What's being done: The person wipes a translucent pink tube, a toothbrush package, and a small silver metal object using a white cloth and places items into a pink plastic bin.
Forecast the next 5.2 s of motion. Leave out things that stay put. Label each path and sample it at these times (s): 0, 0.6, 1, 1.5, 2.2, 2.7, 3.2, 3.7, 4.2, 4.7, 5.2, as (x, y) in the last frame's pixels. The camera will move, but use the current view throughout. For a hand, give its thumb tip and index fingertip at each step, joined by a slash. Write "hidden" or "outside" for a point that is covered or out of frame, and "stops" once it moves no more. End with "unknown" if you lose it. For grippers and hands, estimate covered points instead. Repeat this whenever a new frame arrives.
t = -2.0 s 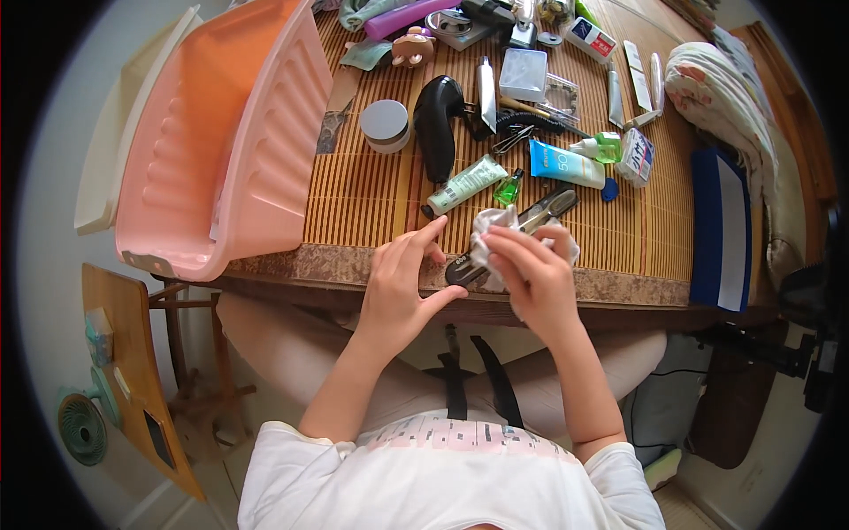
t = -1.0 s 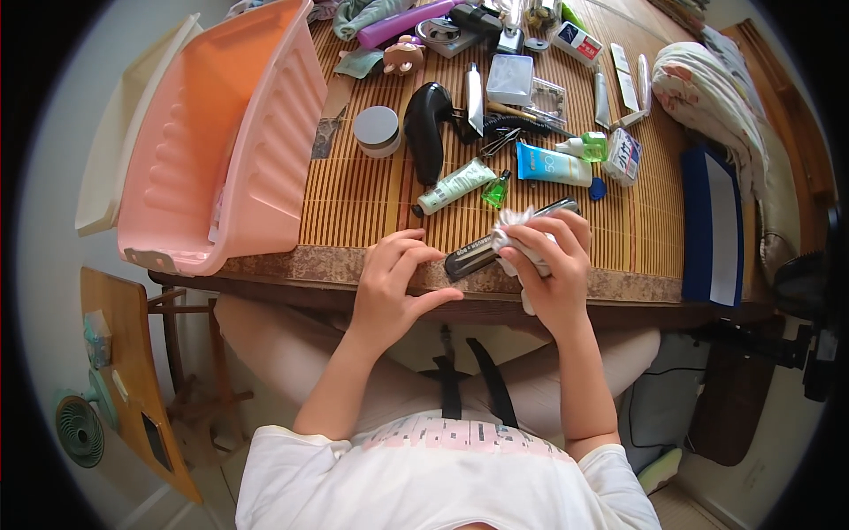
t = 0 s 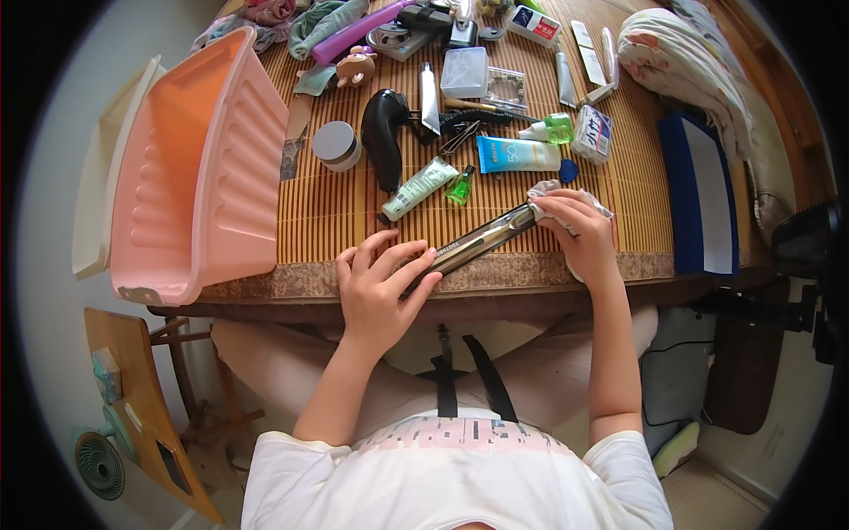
white cloth: (560, 205) (564, 215) (554, 249) (547, 241) (524, 180) (500, 107) (480, 59) (519, 243) (563, 264) (544, 253) (521, 305)
dark toothbrush package: (472, 244) (468, 245) (467, 242) (463, 240) (207, 153) (209, 179) (209, 179) (209, 179) hidden hidden hidden
translucent pink toothbrush tube: hidden hidden hidden hidden (461, 1) (461, 1) outside (514, 129) (506, 225) (516, 254) (500, 298)
translucent pink toothbrush tube: hidden hidden hidden hidden outside outside outside (470, 108) (487, 209) (479, 230) (479, 230)
left hand: (433, 275)/(430, 253) (435, 268)/(439, 246) (428, 271)/(432, 249) (422, 268)/(427, 253) (243, 159)/(229, 124) (437, 122)/(427, 96) (438, 122)/(438, 103) (495, 152)/(492, 129) (471, 244)/(497, 207) (483, 282)/(499, 255) (475, 300)/(502, 293)
right hand: (542, 219)/(537, 201) (535, 229)/(531, 206) (528, 216)/(533, 200) (546, 215)/(538, 195) (521, 133)/(515, 123) (485, 83)/(476, 80) (451, 22)/(449, 14) (489, 232)/(490, 187) (588, 261)/(600, 220) (508, 295)/(516, 248) (520, 302)/(535, 286)

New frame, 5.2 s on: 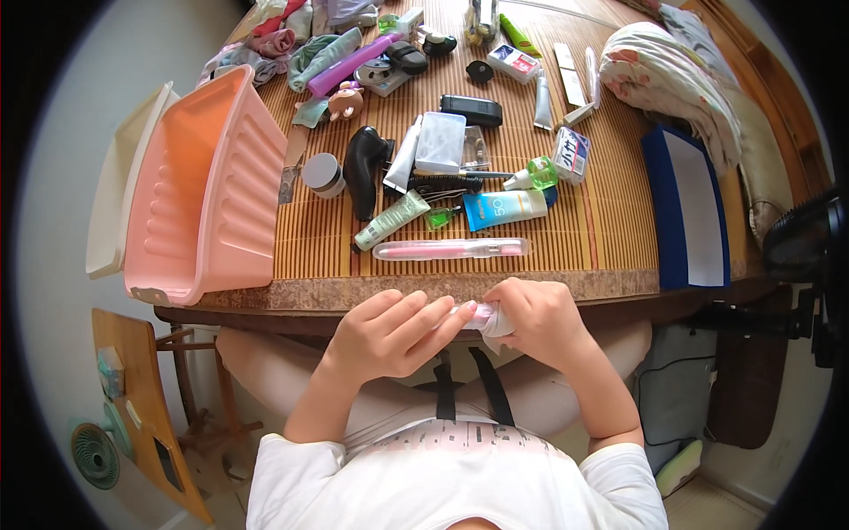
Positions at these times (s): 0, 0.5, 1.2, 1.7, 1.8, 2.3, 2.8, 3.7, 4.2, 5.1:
white cloth: (494, 322) (538, 306) (476, 314) (434, 348) (443, 340) (447, 350) (454, 322) (545, 254) (567, 235) (523, 263)
translucent pink toothbrush tube: (471, 314) (478, 292) (516, 260) (388, 264) (391, 263) (382, 268) (344, 284) (496, 304) (453, 279) hidden
translucent pink toothbrush tube: (451, 249) (451, 249) (451, 249) (451, 249) (451, 249) (451, 249) (451, 249) (451, 249) (451, 249) (458, 271)
left hand: (445, 316)/(468, 309) (446, 309)/(444, 284) (471, 339)/(447, 325) (376, 245)/(395, 225) (385, 251)/(401, 227) (347, 240)/(380, 212) (299, 276)/(302, 224) (482, 344)/(473, 302) (412, 326)/(395, 293) (447, 287)/(444, 261)
right hand: (495, 320)/(506, 303) (605, 289)/(559, 221) (488, 280)/(469, 272) (410, 332)/(397, 299) (411, 336)/(406, 303) (439, 308)/(421, 327) (451, 316)/(436, 293) (576, 219)/(550, 211) (601, 209)/(579, 196) (520, 266)/(539, 235)

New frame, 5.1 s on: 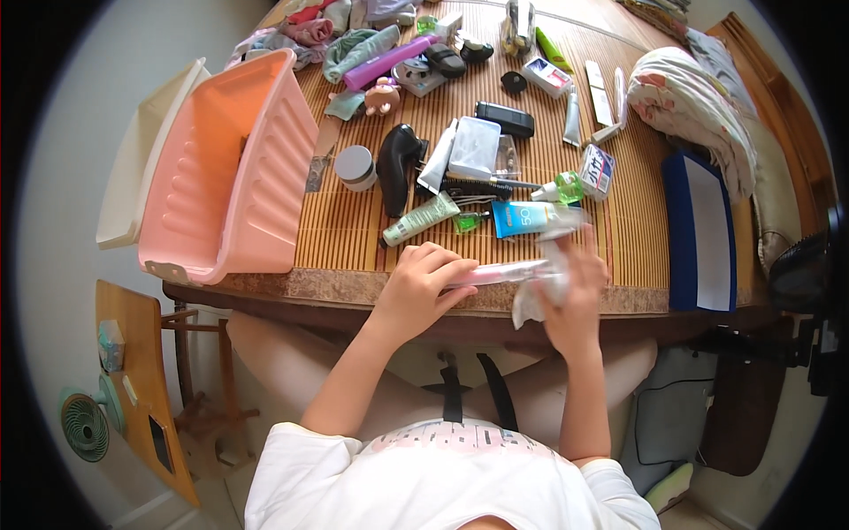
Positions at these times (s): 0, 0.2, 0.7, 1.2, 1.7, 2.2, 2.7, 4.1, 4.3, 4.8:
white cloth: (547, 272) (509, 271) (548, 286) (509, 275) (491, 282) (477, 274) (526, 266) (455, 320) (454, 320) (528, 267)
translucent pink toothbrush tube: (483, 274) (474, 274) (434, 282) (482, 324) (518, 264) (511, 253) (500, 270) (419, 230) (404, 236) (436, 224)
left hand: (470, 289)/(469, 262) (462, 285)/(455, 259) (410, 277)/(410, 233) (504, 336)/(495, 288) (470, 330)/(462, 307) (476, 323)/(465, 295) (472, 326)/(457, 300) (417, 221)/(427, 192) (402, 215)/(399, 183) (448, 281)/(425, 218)
right hand: (543, 275)/(564, 246) (508, 286)/(512, 259) (583, 287)/(556, 277) (535, 250)/(516, 239) (502, 258)/(493, 242) (497, 265)/(492, 247) (546, 241)/(515, 221) (458, 287)/(434, 312) (447, 316)/(435, 311) (536, 307)/(496, 299)

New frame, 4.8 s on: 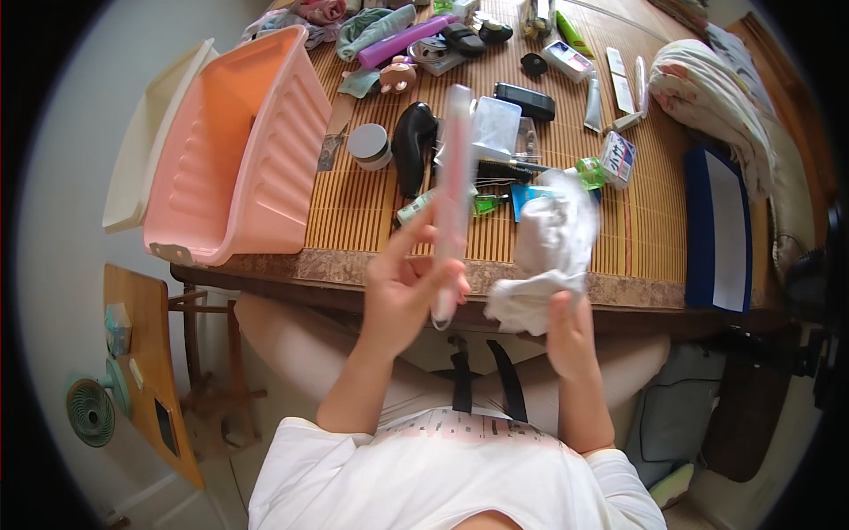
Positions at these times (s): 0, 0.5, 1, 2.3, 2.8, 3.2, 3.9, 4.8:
white cloth: (547, 254) (570, 226) (600, 242) (651, 151) (610, 297) (604, 276) (566, 275) (591, 278)
translucent pink toothbrush tube: (452, 205) (519, 288) (548, 291) hidden hidden hidden hidden hidden
toothbrush package with white back and rubber band: (620, 78) (620, 78) (620, 78) (627, 79) (545, 276) (507, 268) (500, 271) (516, 268)
left hand: (463, 266)/(441, 200) (507, 333)/(503, 282) (506, 339)/(521, 283) (512, 226)/(518, 166) (504, 279)/(503, 221) (467, 281)/(470, 245) (465, 286)/(471, 264) (459, 287)/(465, 266)
right hand: (554, 296)/(512, 286) (585, 228)/(544, 215) (647, 204)/(618, 225) (608, 102)/(621, 102) (595, 294)/(587, 272) (618, 268)/(614, 235) (543, 289)/(530, 272) (587, 286)/(585, 268)

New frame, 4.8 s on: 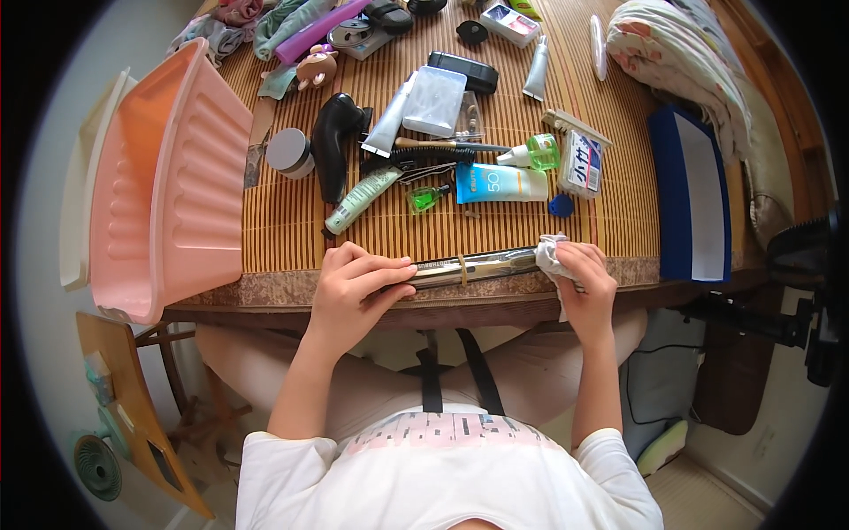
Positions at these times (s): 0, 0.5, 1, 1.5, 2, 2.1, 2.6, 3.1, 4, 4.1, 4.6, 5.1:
white cloth: (553, 262) (525, 256) (467, 256) (451, 277) (442, 279) (441, 292) (597, 285) (520, 258) (425, 288) (383, 267) (600, 232) (577, 233)
toothbrush package with white back and rubber band: (464, 269) (455, 266) (449, 265) (464, 263) (466, 260) (465, 262) (441, 289) (435, 270) (434, 250) (432, 247) (160, 214) (166, 205)
left hand: (408, 291)/(411, 269) (401, 291)/(394, 250) (396, 292)/(375, 228) (386, 305)/(367, 249) (385, 305)/(375, 242) (389, 309)/(382, 245) (391, 291)/(394, 277) (374, 265)/(386, 255) (323, 254)/(371, 247) (354, 259)/(374, 248) (152, 331)/(129, 315) (390, 215)/(386, 169)
right hand: (551, 271)/(546, 253) (524, 269)/(518, 252) (452, 279)/(441, 259) (427, 285)/(409, 270) (411, 305)/(392, 286) (426, 306)/(407, 295) (636, 287)/(640, 259) (492, 261)/(488, 238) (370, 301)/(353, 277) (396, 288)/(381, 267) (649, 198)/(650, 187) (563, 141)/(568, 124)

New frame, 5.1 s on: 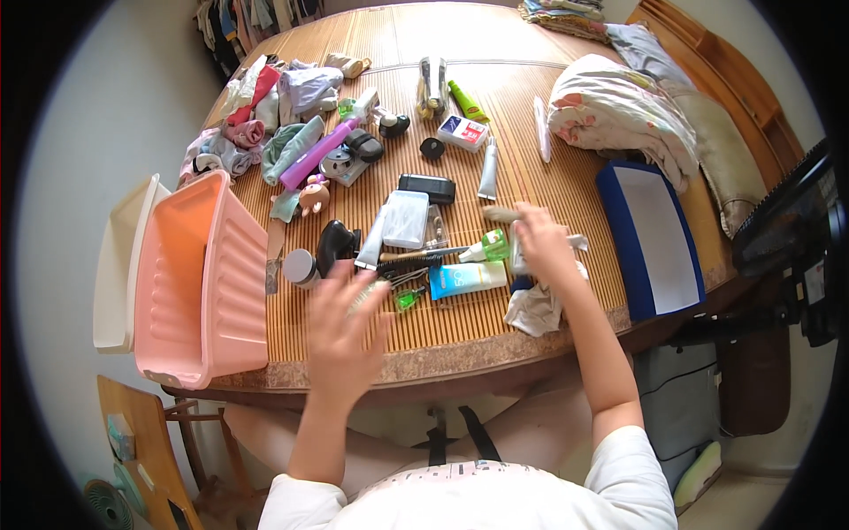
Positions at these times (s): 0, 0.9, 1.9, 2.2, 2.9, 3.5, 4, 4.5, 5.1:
white cloth: (537, 302) (546, 257) (423, 330) (417, 343) (451, 358) (488, 353) (454, 359) (441, 339) (394, 424)
translucent pink toothbrush tube: (541, 129) (434, 239) (443, 354) (428, 368) (405, 350) (451, 383) (431, 369) (434, 365) (393, 396)
left hand: (372, 316)/(364, 283) (444, 306)/(423, 252) (436, 394)/(425, 382) (421, 397)/(431, 383) (411, 384)/(399, 366) (446, 412)/(435, 383) (428, 390)/(409, 369) (426, 395)/(416, 371) (376, 347)/(393, 316)
right hand: (514, 226)/(517, 208) (469, 288)/(471, 252) (453, 357)/(448, 319) (434, 354)/(431, 335) (508, 334)/(445, 325) (505, 296)/(467, 292) (471, 349)/(448, 325) (444, 330)/(423, 320) (397, 373)/(381, 391)

